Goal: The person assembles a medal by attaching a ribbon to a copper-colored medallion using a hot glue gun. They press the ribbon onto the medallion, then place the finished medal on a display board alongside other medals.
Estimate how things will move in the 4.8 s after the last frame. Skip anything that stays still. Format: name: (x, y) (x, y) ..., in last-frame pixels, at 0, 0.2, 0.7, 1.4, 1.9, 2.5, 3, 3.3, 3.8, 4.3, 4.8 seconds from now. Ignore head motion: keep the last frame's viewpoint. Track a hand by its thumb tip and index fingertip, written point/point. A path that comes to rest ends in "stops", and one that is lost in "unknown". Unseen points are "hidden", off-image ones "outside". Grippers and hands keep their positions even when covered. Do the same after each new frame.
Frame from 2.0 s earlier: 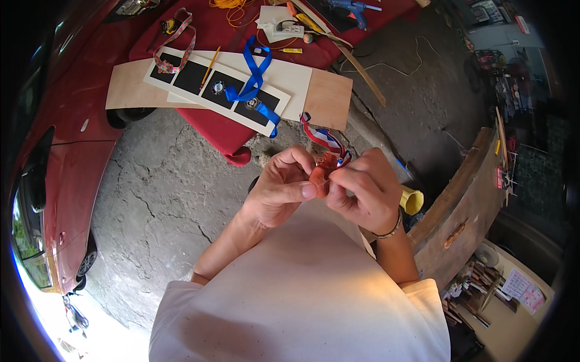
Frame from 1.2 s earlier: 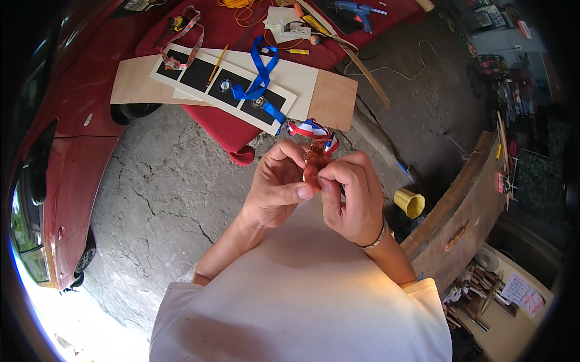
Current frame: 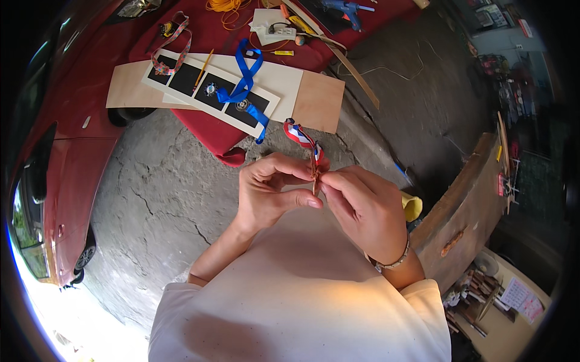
copper medal with red, white and blue ribbon: (315, 181) (340, 176) (392, 174) (416, 176) (410, 168) (401, 158) (402, 153) (401, 149) (407, 156) (395, 166) (355, 186)
left hand: (316, 204)/(308, 176) (340, 198)/(332, 170) (393, 193)/(383, 167) (418, 195)/(409, 168) (414, 186)/(400, 162) (405, 171)/(391, 158) (404, 165)/(393, 154) (398, 158)/(391, 149) (405, 166)/(396, 151) (388, 172)/(380, 157) (349, 196)/(343, 175)
right hand: (328, 189)/(327, 178) (350, 183)/(352, 173) (395, 179)/(405, 169) (416, 183)/(427, 172) (418, 176)/(426, 162) (411, 174)/(413, 162) (412, 168)/(414, 157) (414, 165)/(416, 155) (411, 159)/(421, 156) (405, 167)/(409, 160) (371, 173)/(376, 171)

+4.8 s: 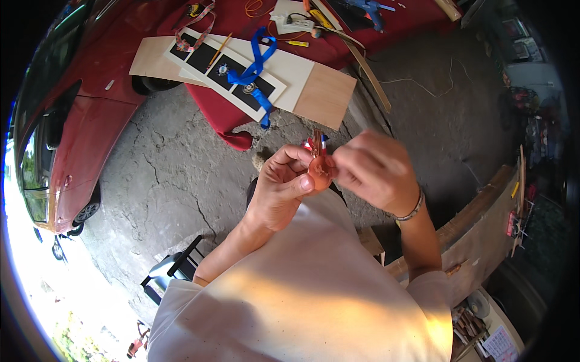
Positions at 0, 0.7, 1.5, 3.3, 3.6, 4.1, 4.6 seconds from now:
copper medal with red, white and blue ribbon: (319, 173) (189, 166) (168, 163) (166, 163) (110, 147) (123, 127) (143, 80)
left hand: (306, 181)/(310, 160) (183, 178)/(192, 162) (156, 169)/(172, 152) (153, 168)/(164, 155) (99, 164)/(108, 138) (111, 138)/(120, 117) (124, 89)/(142, 72)
right hand: (342, 163)/(342, 158) (200, 179)/(186, 164) (210, 182)/(215, 185) (179, 169)/(175, 170) (298, 181)/(304, 182) (320, 125)/(328, 128) (309, 55)/(310, 48)

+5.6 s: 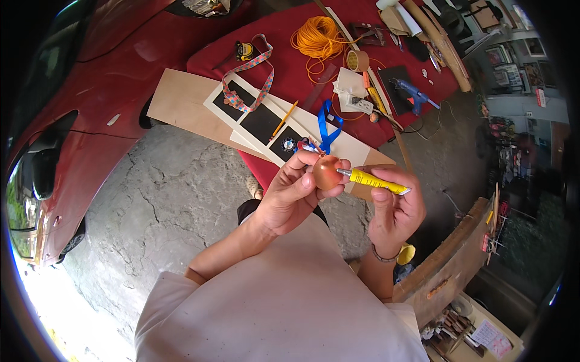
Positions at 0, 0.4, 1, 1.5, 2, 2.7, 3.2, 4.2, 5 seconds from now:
copper medal with red, white and blue ribbon: (327, 172) (318, 173) (310, 177) (307, 184) (308, 184) (317, 187) stops
yellow glue tube: (376, 182) (357, 188) (341, 196) (327, 207) (325, 210) (331, 221) (327, 230) hidden (263, 237)
left hand: (306, 178)/(320, 155) (293, 175)/(311, 156) (288, 180)/(301, 166) (281, 187)/(299, 168) (281, 185)/(302, 169) (292, 186)/(308, 170) (298, 186)/(312, 170) (289, 188)/(315, 171) (287, 186)/(316, 168)
right hand: (368, 186)/(376, 169) (354, 187)/(362, 175) (345, 194)/(356, 182) (342, 201)/(352, 189) (347, 202)/(357, 190) (363, 208)/(374, 198) (369, 213)/(380, 202) unknown

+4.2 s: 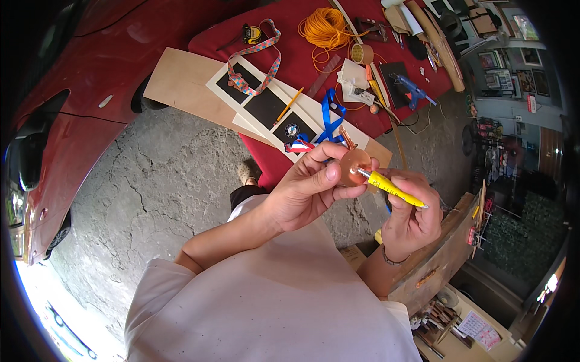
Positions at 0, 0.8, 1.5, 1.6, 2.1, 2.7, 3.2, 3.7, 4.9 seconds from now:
copper medal with red, white and blue ribbon: (354, 167) (355, 168) (350, 162) (349, 162) (344, 168) (280, 173) (321, 148) (374, 153) (415, 129)
yellow glue tube: hidden (396, 191) (380, 200) (378, 200) (443, 159) (394, 144) (367, 123) (373, 122) (373, 122)
blue hot glue gun: (414, 92) (414, 92) (414, 92) (414, 92) (414, 92) (414, 92) (414, 92) (411, 92) (462, 134)
left hand: (327, 166)/(351, 151) (325, 164)/(350, 148) (325, 163)/(343, 143) (326, 162)/(342, 143) (321, 161)/(344, 156) (256, 172)/(276, 150) (305, 149)/(323, 133) (370, 156)/(368, 137) (407, 129)/(409, 122)

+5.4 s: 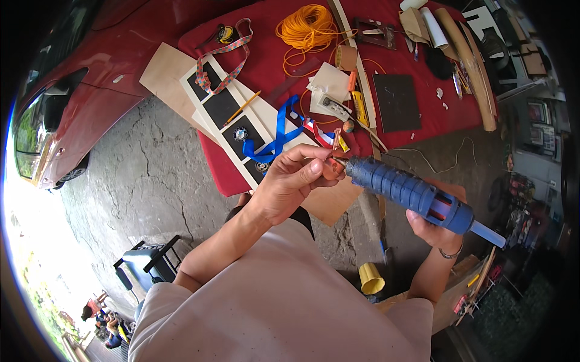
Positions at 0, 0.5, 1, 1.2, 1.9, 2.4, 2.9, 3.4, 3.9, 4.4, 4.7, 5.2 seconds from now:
copper medal with red, white and blue ribbon: (333, 165) (327, 165) (317, 161) (313, 159) (304, 158) (303, 159) (296, 166) (290, 169) (231, 158) (146, 166) (162, 170) (162, 219)
blue hot glue gun: (412, 195) (410, 197) (401, 204) (394, 212) (374, 211) (376, 219) (377, 226) (361, 232) (428, 127) (406, 116) stops
left hand: (313, 161)/(327, 152) (307, 163)/(320, 154) (294, 161)/(311, 150) (290, 162)/(304, 149) (281, 165)/(293, 148) (279, 164)/(292, 147) (269, 168)/(286, 153) (263, 168)/(284, 156) (207, 161)/(223, 147) (128, 177)/(141, 149) (141, 179)/(154, 162) (151, 213)/(161, 208)
right hand: (407, 215)/(414, 197) (405, 216)/(412, 201) (398, 222)/(407, 209) (392, 226)/(402, 212) (378, 228)/(387, 210) (379, 235)/(389, 219) (379, 237)/(393, 222) (375, 238)/(386, 220) (418, 137)/(419, 136) (395, 121)/(405, 121) (399, 138)/(407, 142) (171, 211)/(169, 200)

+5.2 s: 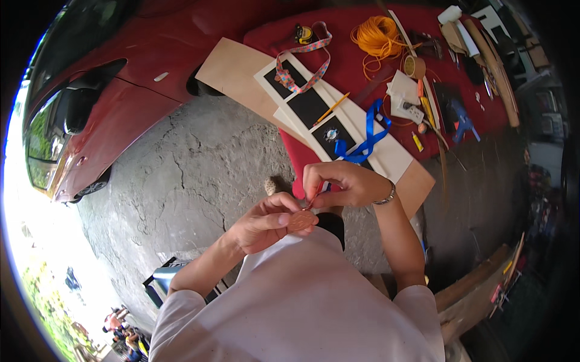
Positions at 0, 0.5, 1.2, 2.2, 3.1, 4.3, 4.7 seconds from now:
copper medal with red, white and blue ribbon: (301, 221) (277, 187) (294, 113) (305, 108) stops
left hand: (285, 216)/(297, 208) (271, 198)/(282, 177) (286, 118)/(304, 100) (298, 112)/(317, 91) (297, 112)/(315, 92) (294, 107)/(305, 100) (294, 108)/(306, 101)
right hand: (315, 209)/(309, 197) (301, 203)/(305, 196) (293, 134)/(309, 122) (305, 128)/(320, 118) (307, 127)/(322, 116) (304, 121)/(313, 110) (304, 121)/(314, 111)

